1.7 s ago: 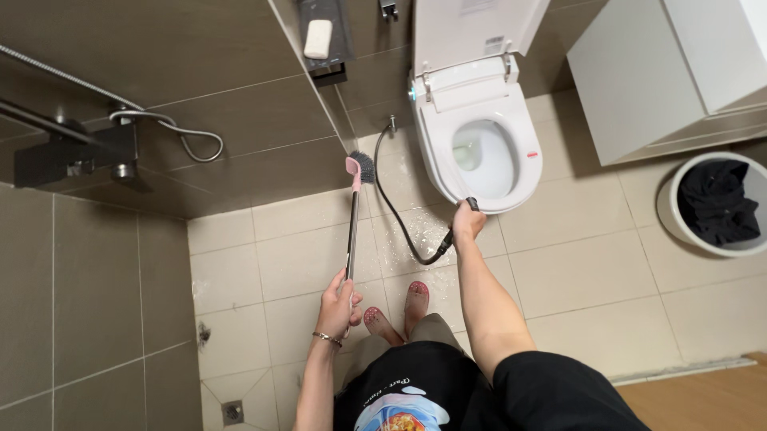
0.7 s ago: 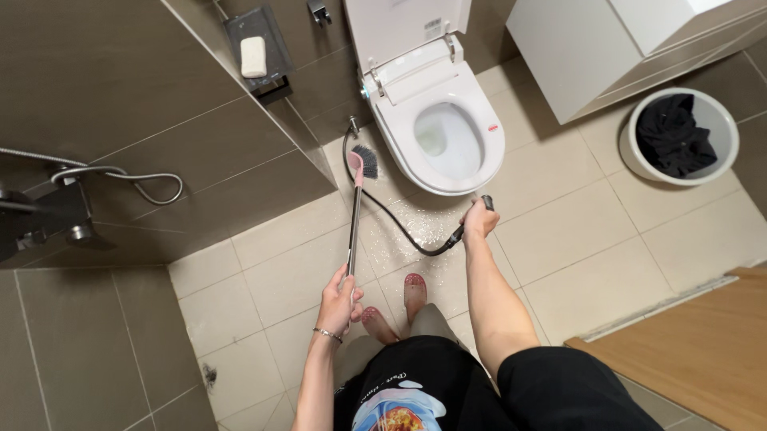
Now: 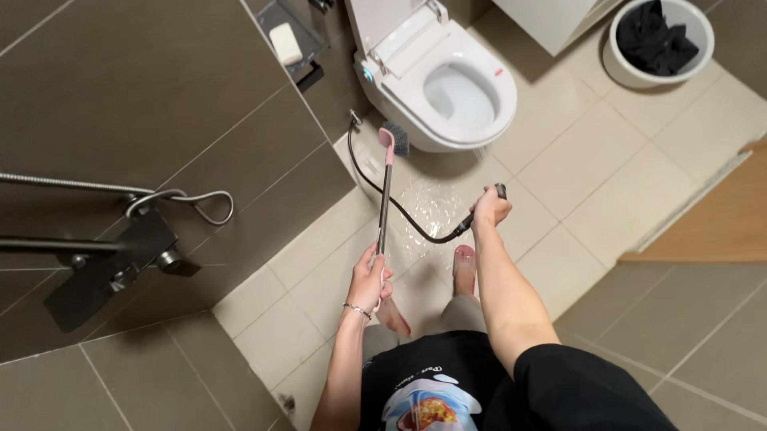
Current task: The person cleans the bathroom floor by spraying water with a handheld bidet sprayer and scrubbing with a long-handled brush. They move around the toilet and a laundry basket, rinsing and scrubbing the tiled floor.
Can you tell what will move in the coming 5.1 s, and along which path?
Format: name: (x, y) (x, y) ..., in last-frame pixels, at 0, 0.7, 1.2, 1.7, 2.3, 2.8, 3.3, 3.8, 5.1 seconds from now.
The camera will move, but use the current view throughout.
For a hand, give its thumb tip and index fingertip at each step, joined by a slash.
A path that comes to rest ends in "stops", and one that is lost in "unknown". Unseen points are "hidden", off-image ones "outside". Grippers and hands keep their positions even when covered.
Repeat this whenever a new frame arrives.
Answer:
long-handled pink scrub brush: (386, 198) (387, 222) (394, 224) (390, 222) (380, 225) (376, 225) (381, 224) stops
black handheld bidet sprayer: (485, 207) (456, 232) (483, 238) (481, 216) (456, 221) (437, 229) (468, 247) (493, 228) (478, 220)
left hand: (380, 256)/(377, 243) (377, 276)/(375, 261) (383, 282)/(380, 267) (381, 280)/(380, 265) (373, 283)/(370, 267) (370, 282)/(370, 268) (374, 281)/(372, 266) (375, 278)/(374, 262) (371, 276)/(371, 260)
right hand: (489, 185)/(482, 194) (460, 213)/(455, 220) (490, 219)/(484, 228) (487, 194)/(481, 204) (456, 200)/(452, 210) (435, 210)/(431, 220) (471, 226)/(466, 234) (498, 211)/(493, 218) (481, 201)/(476, 209)

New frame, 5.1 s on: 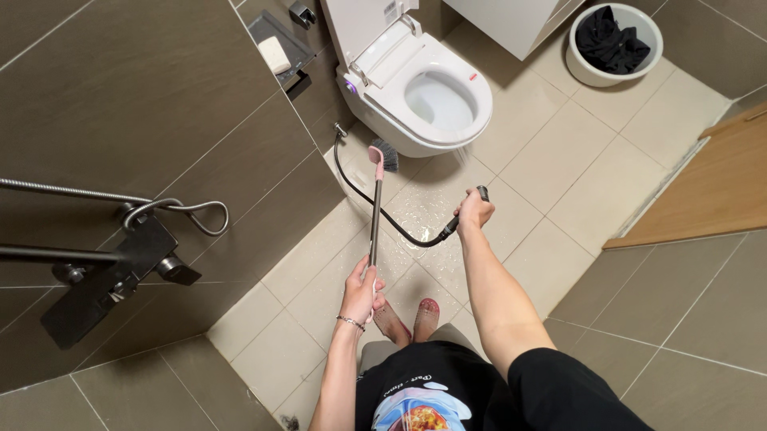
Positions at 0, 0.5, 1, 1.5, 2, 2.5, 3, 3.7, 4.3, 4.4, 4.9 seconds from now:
long-handled pink scrub brush: (376, 212) (375, 208) (377, 196) (392, 167) (410, 157) (405, 154) (356, 186) (335, 206) (333, 203) (336, 198) (351, 187)
black handheld bidet sprayer: (470, 208) (473, 203) (479, 191) (490, 165) (497, 159) (482, 201) (426, 210) (403, 176) (394, 112) (389, 97) (345, 19)
left hand: (373, 267)/(371, 254) (371, 264)/(370, 249) (372, 248)/(371, 236) (398, 215)/(392, 206) (420, 204)/(410, 198) (414, 203)/(405, 196) (373, 235)/(366, 226) (346, 258)/(342, 245) (346, 245)/(340, 239) (350, 237)/(344, 231) (374, 219)/(368, 219)
right hand: (471, 190)/(467, 198) (472, 186)/(467, 193) (479, 173)/(474, 182) (493, 140)/(488, 149) (504, 129)/(501, 137) (489, 169)/(484, 179) (420, 188)/(422, 202) (384, 173)/(388, 180) (383, 111)/(394, 108) (380, 96)/(389, 90) (343, 9)/outside

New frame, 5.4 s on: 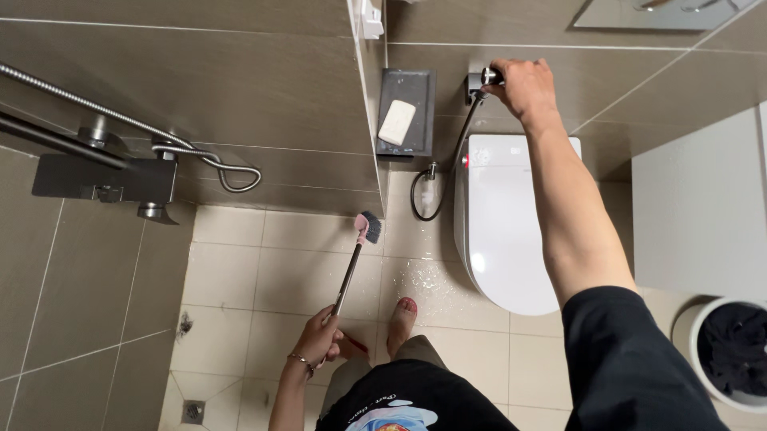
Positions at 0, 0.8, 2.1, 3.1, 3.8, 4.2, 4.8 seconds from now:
long-handled pink scrub brush: (351, 268) (351, 258) (371, 275) (421, 320) (418, 214) (414, 174) (415, 166)
black handheld bidet sprayer: (490, 79) (477, 83) (476, 94) stops
left hand: (335, 316)/(336, 305) (337, 307)/(339, 297) (360, 315)/(361, 312) (373, 385)/(383, 372) (360, 371)/(368, 357) (352, 312)/(358, 288) (376, 240)/(389, 207)
right hand: (485, 89)/(493, 73) (475, 93)/(483, 75) (394, 315)/(381, 328) (430, 354)/(437, 357) (425, 236)/(418, 236) (417, 194)/(417, 192) (414, 173)/(418, 175)

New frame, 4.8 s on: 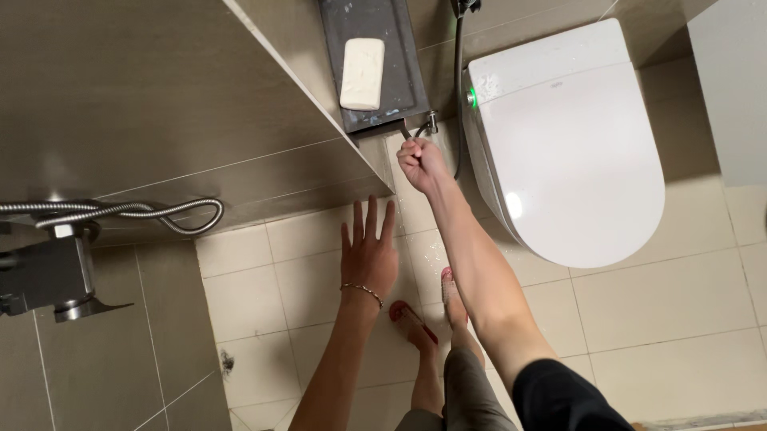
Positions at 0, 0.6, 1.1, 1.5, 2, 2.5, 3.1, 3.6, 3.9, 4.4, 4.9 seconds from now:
long-handled pink scrub brush: (406, 133) (422, 139) (425, 139) (403, 146) (414, 143) (429, 159) (421, 212) (411, 191) (412, 205) (416, 212) (415, 192)
left hand: (385, 249)/(388, 203) (387, 261)/(386, 217) (389, 266)/(389, 221) (386, 268)/(386, 224) (382, 269)/(382, 225) (391, 271)/(391, 228) (400, 283)/(400, 244) (405, 281)/(406, 247) (403, 282)/(406, 248) (394, 286)/(396, 253) (391, 289)/(392, 255)
right hand: (408, 141)/(414, 143) (422, 151)/(424, 156) (421, 151)/(420, 158) (406, 159)/(407, 163) (408, 160)/(407, 164) (423, 202)/(432, 192) (440, 263)/(436, 243) (428, 241)/(429, 221) (434, 262)/(432, 238) (440, 271)/(439, 250) (437, 253)/(430, 231)

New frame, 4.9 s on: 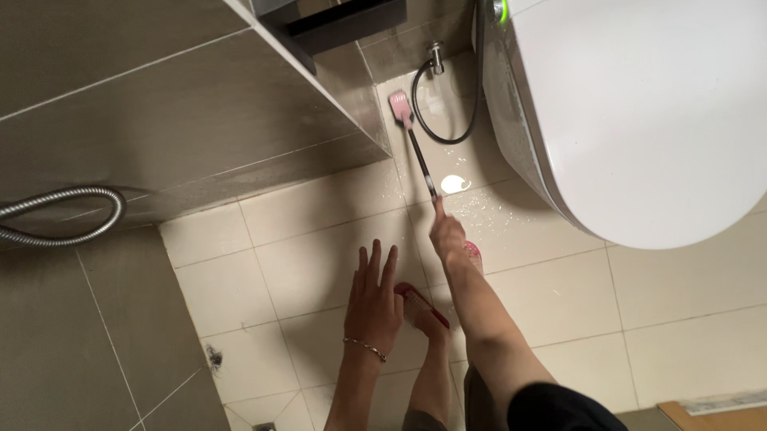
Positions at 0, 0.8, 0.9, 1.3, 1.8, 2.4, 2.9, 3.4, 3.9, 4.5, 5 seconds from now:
long-handled pink scrub brush: (418, 153) (429, 207) (431, 228) (426, 224) (456, 247) (662, 333) (715, 235) (572, 283) (545, 274) (452, 286) (456, 280)
left hand: (393, 294)/(392, 248) (397, 297)/(399, 253) (398, 298)/(398, 254) (392, 312)/(387, 268) (453, 341)/(455, 290) (606, 378)/(649, 345) (637, 355)/(671, 317) (605, 359)/(633, 315) (521, 387)/(529, 342) (462, 399)/(450, 357) (434, 404)/(425, 359)
right hand: (449, 231)/(439, 202) (475, 289)/(459, 270) (477, 308)/(464, 286) (471, 301)/(467, 277) (488, 313)/(506, 300) (642, 395)/(641, 405) (668, 279)/(678, 271) (555, 352)/(562, 343) (546, 333)/(552, 336) (475, 341)/(479, 343) (471, 348)/(474, 345)

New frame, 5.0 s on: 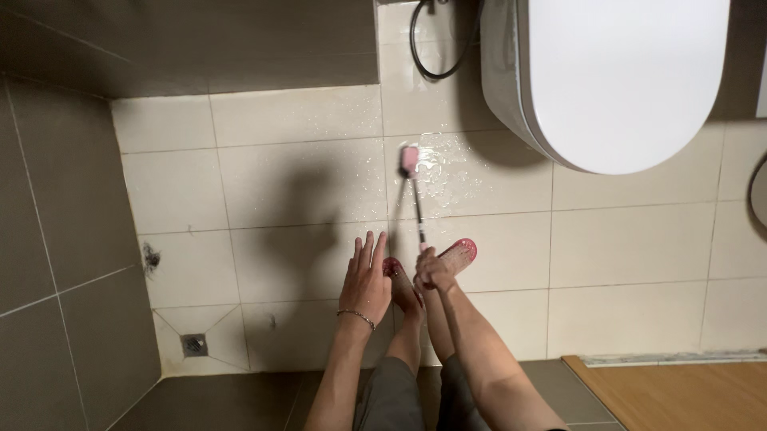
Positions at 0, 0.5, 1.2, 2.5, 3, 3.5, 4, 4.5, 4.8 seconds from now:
long-handled pink scrub brush: (417, 204) (413, 202) (379, 201) (444, 208) (567, 267) (644, 344) (735, 336) (666, 329) (607, 345)
left hand: (380, 276)/(380, 234) (350, 288)/(341, 245) (324, 318)/(299, 281) (397, 284)/(395, 239) (495, 284)/(521, 247) (619, 312)/(663, 291) (685, 299)/(718, 286) (729, 281)/(760, 275) (749, 271)/outside
right hand: (418, 267)/(421, 266) (397, 254)/(411, 257) (383, 250)/(391, 244) (461, 268)/(465, 274) (541, 313)/(537, 320) (605, 367)/(591, 372) (705, 349)/(688, 357) (635, 345)/(631, 346) (593, 363)/(579, 364)

